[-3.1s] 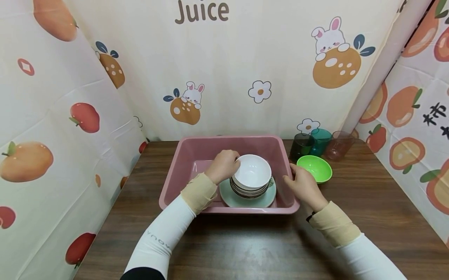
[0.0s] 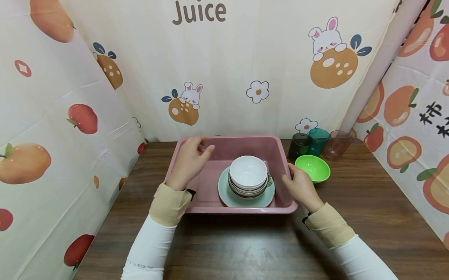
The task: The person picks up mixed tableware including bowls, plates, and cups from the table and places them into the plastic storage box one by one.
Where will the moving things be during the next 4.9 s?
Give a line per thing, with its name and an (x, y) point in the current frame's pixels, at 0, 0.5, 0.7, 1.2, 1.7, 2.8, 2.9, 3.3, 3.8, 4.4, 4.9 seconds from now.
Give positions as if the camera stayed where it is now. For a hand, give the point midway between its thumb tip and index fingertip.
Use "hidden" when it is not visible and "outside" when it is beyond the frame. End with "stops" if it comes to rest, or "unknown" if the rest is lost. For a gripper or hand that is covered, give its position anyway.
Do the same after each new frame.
left hand: (212, 145) (167, 150) (160, 158) (170, 180) stops
right hand: (285, 170) (285, 170) (285, 170) (286, 170) (286, 170) (321, 152) (324, 153) (326, 160) (324, 170) (327, 175) (328, 173)

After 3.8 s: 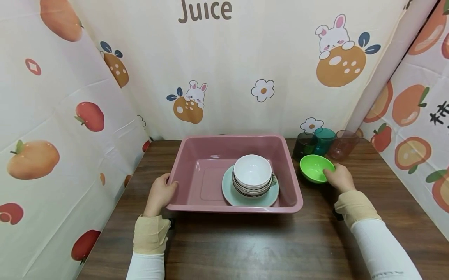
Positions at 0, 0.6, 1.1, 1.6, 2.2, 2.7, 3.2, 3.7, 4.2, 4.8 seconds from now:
green plastic bowl: (316, 169) (317, 168) (317, 167) (315, 161) (305, 156) (291, 162) (278, 169) (274, 171) (272, 171) (265, 174)
left hand: (174, 179) (173, 180) (174, 180) (174, 179) (174, 179) (174, 179) (174, 180) (166, 170) (185, 159) (232, 163)
right hand: (329, 170) (332, 175) (333, 174) (332, 164) (322, 155) (307, 159) (293, 165) (288, 167) (286, 167) (278, 169)

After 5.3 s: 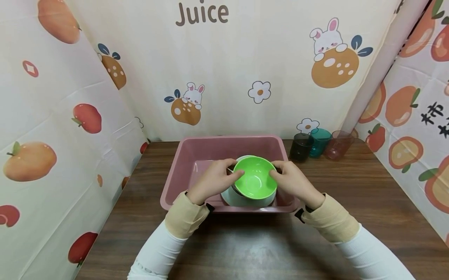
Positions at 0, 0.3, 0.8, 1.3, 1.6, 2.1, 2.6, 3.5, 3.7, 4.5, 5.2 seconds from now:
green plastic bowl: (255, 177) (254, 179) (256, 174) (252, 165) (249, 165) stops
left hand: (243, 171) (241, 172) (240, 166) (237, 157) (236, 158) (237, 161) (237, 163) (238, 163) (238, 160) (207, 145) (161, 161)
right hand: (268, 171) (267, 172) (269, 167) (293, 158) (294, 163) (285, 169) stops

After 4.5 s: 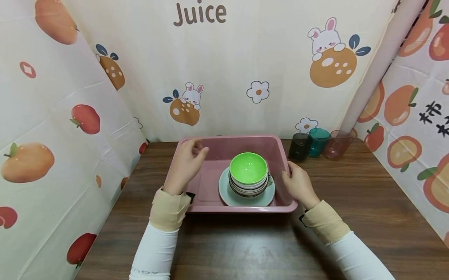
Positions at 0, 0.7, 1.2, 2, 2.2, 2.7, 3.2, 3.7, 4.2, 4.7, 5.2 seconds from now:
left hand: (205, 145) (159, 161) (169, 180) (171, 183) stops
right hand: (285, 167) (285, 166) (285, 167) (285, 167) (286, 166) (298, 154) (308, 142) (307, 141) (306, 143) stops

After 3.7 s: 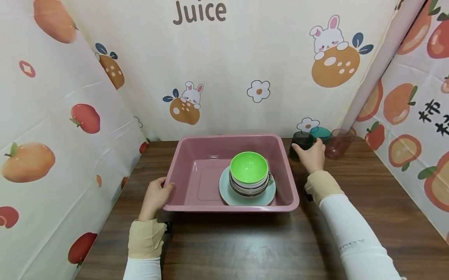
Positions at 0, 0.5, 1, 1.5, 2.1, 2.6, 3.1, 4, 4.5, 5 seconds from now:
dark translucent cup: (301, 145) (301, 144) (301, 144) (301, 146) (301, 137) (295, 134) (281, 144) (261, 163) (254, 163) (245, 171)
left hand: (171, 183) (172, 182) (171, 183) (170, 183) (171, 183) (171, 183) (171, 183) (168, 171) (185, 155) (226, 162)
right hand: (308, 140) (307, 143) (306, 143) (306, 144) (307, 130) (299, 127) (286, 138) (266, 157) (258, 158) (248, 165)

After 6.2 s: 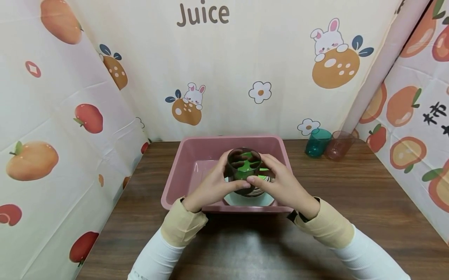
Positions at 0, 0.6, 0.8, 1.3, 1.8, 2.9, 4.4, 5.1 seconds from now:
dark translucent cup: (243, 170) (222, 149) (213, 144) (205, 145) (205, 151) (206, 155) (200, 153) (200, 156)
left hand: (246, 168) (224, 146) (214, 138) (205, 139) (206, 146) (204, 153) (197, 151) (196, 147)
right hand: (249, 167) (279, 154) (285, 156) (289, 163) (287, 167) stops

